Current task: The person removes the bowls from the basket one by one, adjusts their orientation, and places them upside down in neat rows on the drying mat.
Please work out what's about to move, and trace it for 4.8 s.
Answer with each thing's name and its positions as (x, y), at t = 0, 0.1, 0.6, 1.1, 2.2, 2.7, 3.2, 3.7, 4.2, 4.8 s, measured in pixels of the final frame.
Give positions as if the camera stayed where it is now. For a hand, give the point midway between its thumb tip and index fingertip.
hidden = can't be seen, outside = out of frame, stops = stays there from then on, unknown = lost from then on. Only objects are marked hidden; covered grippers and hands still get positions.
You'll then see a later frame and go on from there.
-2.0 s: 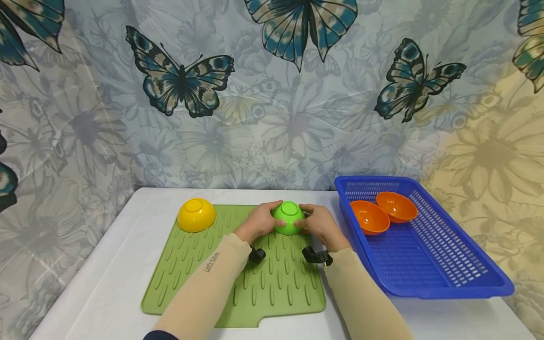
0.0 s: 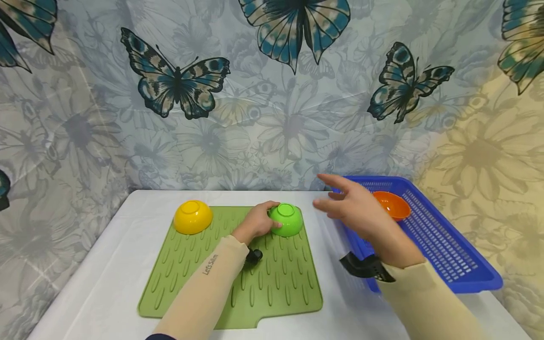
orange plastic bowl: (365, 218) (365, 218) (365, 218) (365, 218) (364, 217) (365, 216) (367, 210) (371, 206) (367, 206) (346, 215)
left hand: (288, 215) (288, 214) (288, 215) (288, 215) (288, 215) (289, 215) (288, 214) (288, 215) (288, 214) (304, 209)
right hand: (324, 187) (347, 177) (407, 183) (393, 208) (379, 220) (381, 222) (383, 214) (392, 208) (388, 207) (365, 215)

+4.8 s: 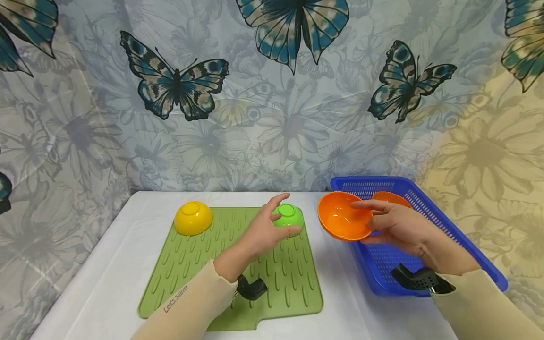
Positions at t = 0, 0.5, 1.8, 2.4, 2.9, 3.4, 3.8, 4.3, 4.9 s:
orange plastic bowl: (345, 216) (315, 236) (285, 243) (288, 267) (292, 268) (288, 262) (282, 262) (275, 262) (271, 262)
left hand: (303, 210) (307, 233) (285, 270) (286, 300) (288, 306) (290, 262) (284, 257) (278, 257) (271, 259)
right hand: (365, 216) (335, 235) (325, 232) (311, 250) (308, 255) (306, 251) (300, 249) (294, 257) (290, 258)

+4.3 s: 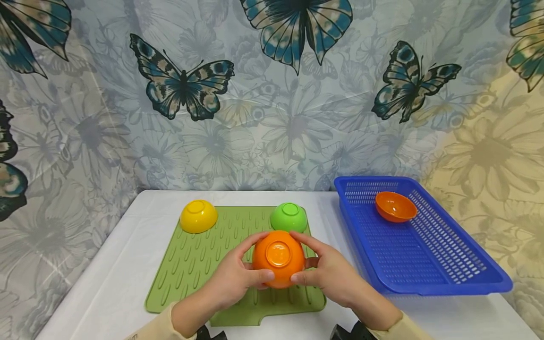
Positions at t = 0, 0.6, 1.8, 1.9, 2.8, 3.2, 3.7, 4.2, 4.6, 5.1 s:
orange plastic bowl: (279, 259) (275, 259) (221, 246) (212, 252) (186, 270) stops
left hand: (281, 254) (274, 256) (219, 243) (210, 249) (182, 267) stops
right hand: (297, 255) (293, 255) (236, 242) (227, 248) (200, 264) (202, 265) (205, 266) (211, 261) (225, 251) (287, 224)

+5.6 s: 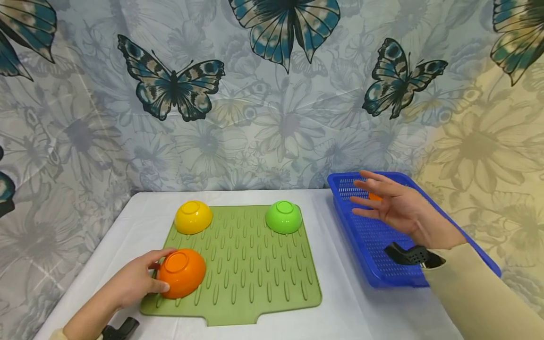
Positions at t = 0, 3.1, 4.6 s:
orange plastic bowl: (380, 198) (383, 197) (343, 222)
right hand: (371, 177) (402, 200) (362, 219)

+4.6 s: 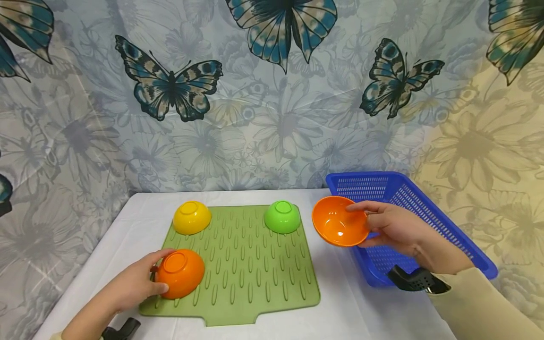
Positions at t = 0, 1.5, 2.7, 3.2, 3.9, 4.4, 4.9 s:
orange plastic bowl: (341, 221) (288, 262) (283, 270) (284, 275) (286, 269) (282, 262) (287, 264)
left hand: (178, 270) (283, 262) (288, 304) (289, 312) (288, 266) (287, 260) (290, 260)
right hand: (360, 218) (316, 248) (318, 242) (304, 261) stops

